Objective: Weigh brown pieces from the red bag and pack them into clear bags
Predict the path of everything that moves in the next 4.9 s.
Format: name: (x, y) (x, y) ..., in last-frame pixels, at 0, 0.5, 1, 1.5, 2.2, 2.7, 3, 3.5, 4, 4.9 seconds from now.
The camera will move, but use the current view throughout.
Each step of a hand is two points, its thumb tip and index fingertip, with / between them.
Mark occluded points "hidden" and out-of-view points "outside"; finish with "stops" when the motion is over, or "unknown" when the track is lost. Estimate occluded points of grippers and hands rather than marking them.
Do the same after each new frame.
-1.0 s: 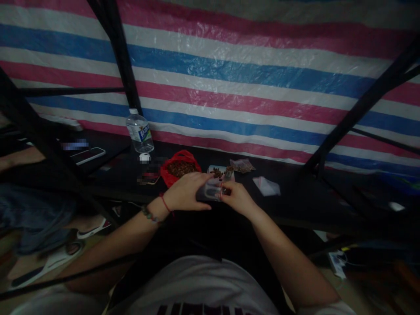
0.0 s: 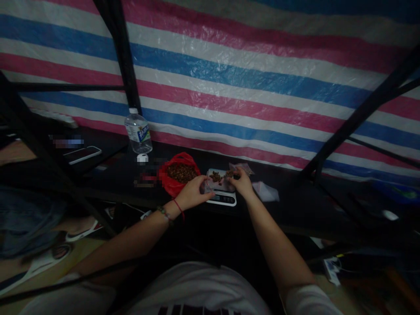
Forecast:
clear zip bag: (211, 185) (213, 182) (216, 180) (215, 182) (216, 182) (211, 181) (203, 184) (200, 185) (201, 185) (206, 180)
small clear plastic container: (230, 175) (228, 175) (228, 177) (226, 181) (230, 177) (237, 177) (249, 182) hidden hidden hidden
left hand: (214, 194)/(211, 181) (218, 190)/(215, 180) (223, 187)/(219, 174) (222, 191)/(218, 179) (222, 190)/(217, 178) (219, 185)/(214, 175) (209, 175)/(208, 170) (206, 175)/(207, 174) (207, 175)/(208, 175) (211, 182)/(210, 176)
right hand: (228, 178)/(235, 166) (226, 177)/(228, 170) (224, 183)/(224, 172) (223, 187)/(220, 180) (223, 180)/(223, 172) (236, 183)/(233, 171) (245, 186)/(248, 178) (214, 175)/(215, 171) (215, 180)/(213, 179) (219, 176)/(215, 175)

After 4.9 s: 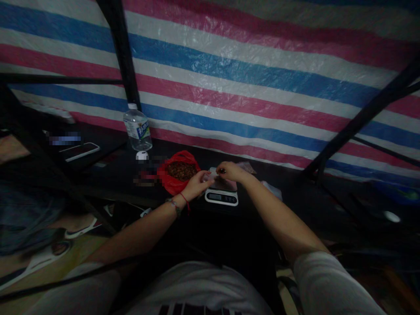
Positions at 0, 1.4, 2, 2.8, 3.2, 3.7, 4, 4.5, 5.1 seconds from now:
clear zip bag: (207, 179) (197, 176) (197, 176) (186, 161) (185, 162) (186, 161) (186, 162) (195, 168) (202, 174)
portion of brown pieces: (221, 172) (196, 169) (195, 170) (184, 164) (182, 164) (183, 164) (183, 165) (192, 170) (202, 175)
left hand: (213, 181)/(211, 175) (204, 174)/(201, 165) (206, 174)/(203, 163) (194, 162)/(187, 148) (194, 162)/(187, 149) (194, 162)/(187, 150) (193, 162)/(188, 151) (201, 172)/(199, 159) (208, 179)/(204, 159)
right hand: (221, 174)/(216, 173) (198, 171)/(193, 167) (200, 169)/(191, 167) (200, 180)/(202, 175) unknown

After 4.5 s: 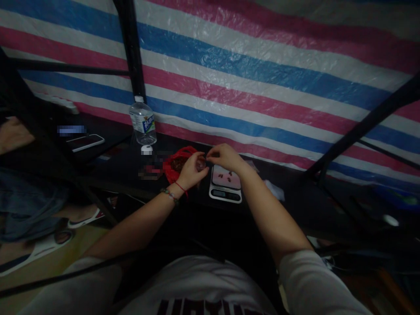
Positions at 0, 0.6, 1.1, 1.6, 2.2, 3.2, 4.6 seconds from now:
clear zip bag: (201, 164) (208, 170) (211, 173) (212, 175) (212, 174) (206, 169) (226, 180)
portion of brown pieces: (200, 166) (208, 172) (211, 174) (212, 177) (211, 176) (205, 171) (227, 191)
left hand: (207, 169)/(205, 155) (213, 176)/(210, 156) (216, 179)/(214, 170) (218, 182)/(215, 173) (215, 180)/(212, 171) (213, 173)/(210, 166) (227, 185)/(225, 169)
right hand: (208, 159)/(206, 159) (214, 171)/(210, 174) (230, 174)/(228, 164) (230, 177)/(226, 175) (227, 170)/(222, 167) (221, 172)/(217, 169) (235, 180)/(230, 181)

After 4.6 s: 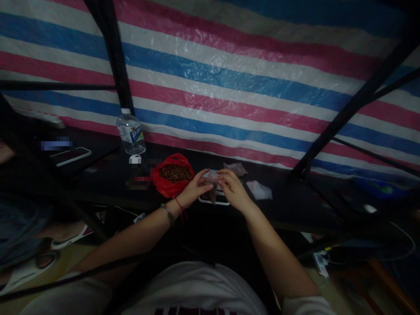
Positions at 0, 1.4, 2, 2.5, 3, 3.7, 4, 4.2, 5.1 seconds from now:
clear zip bag: (211, 184) (217, 189) (214, 194) (215, 195) (220, 181) (246, 173) stops
small clear plastic container: hidden hidden (241, 182) hidden hidden hidden (239, 182) (239, 175) (227, 179)
portion of brown pieces: (213, 193) (217, 192) (214, 199) (214, 198) (225, 182) (246, 174) stops
left hand: (213, 188)/(212, 173) (212, 184)/(211, 183) (215, 189)/(214, 190) (210, 186)/(209, 187) (210, 181)/(210, 172) (183, 177)/(183, 170) (188, 179)/(186, 173) (191, 177)/(188, 172) (187, 169)/(184, 169)
right hand: (220, 183)/(215, 184) (224, 183)/(224, 184) (217, 190)/(216, 190) (221, 187)/(220, 189) (225, 183)/(225, 178) (236, 182)/(238, 175) (237, 184)/(238, 178) (237, 178)/(238, 172) (226, 182)/(225, 174)

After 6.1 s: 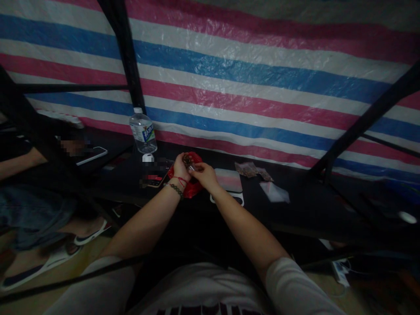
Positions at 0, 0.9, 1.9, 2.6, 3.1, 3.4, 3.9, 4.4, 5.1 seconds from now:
right hand: (189, 172)/(193, 167) (189, 171)/(194, 169) (189, 171)/(190, 168) (189, 174)/(188, 170) (188, 173)/(189, 168) (188, 173)/(189, 166) (189, 171)/(189, 158) (191, 169)/(192, 156) (192, 166)/(193, 153)

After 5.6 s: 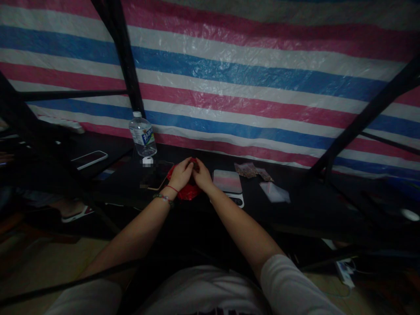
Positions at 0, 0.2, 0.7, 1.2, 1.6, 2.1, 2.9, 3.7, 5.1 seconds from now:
small clear plastic container: (194, 165) (195, 167) (195, 165) (234, 170) (257, 186) (258, 185) (260, 184) (260, 184) (240, 173)
handful of brown pieces: (194, 165) (195, 167) (195, 165) (234, 169) (257, 185) (257, 184) (260, 184) (260, 184) (240, 173)
left hand: (192, 163)/(193, 158) (193, 166)/(193, 159) (195, 167)/(189, 155) (192, 180)/(193, 180) (183, 186)/(188, 186) (194, 179)/(194, 175) (190, 180)/(192, 178) (190, 178)/(192, 176) (226, 180)/(226, 180)
right hand: (191, 169)/(193, 158) (191, 170)/(189, 163) (191, 171)/(191, 164) (228, 173)/(231, 167) (252, 189)/(256, 186) (251, 190)/(261, 177) (254, 188)/(263, 178) (253, 188)/(261, 179) (235, 178)/(239, 166)

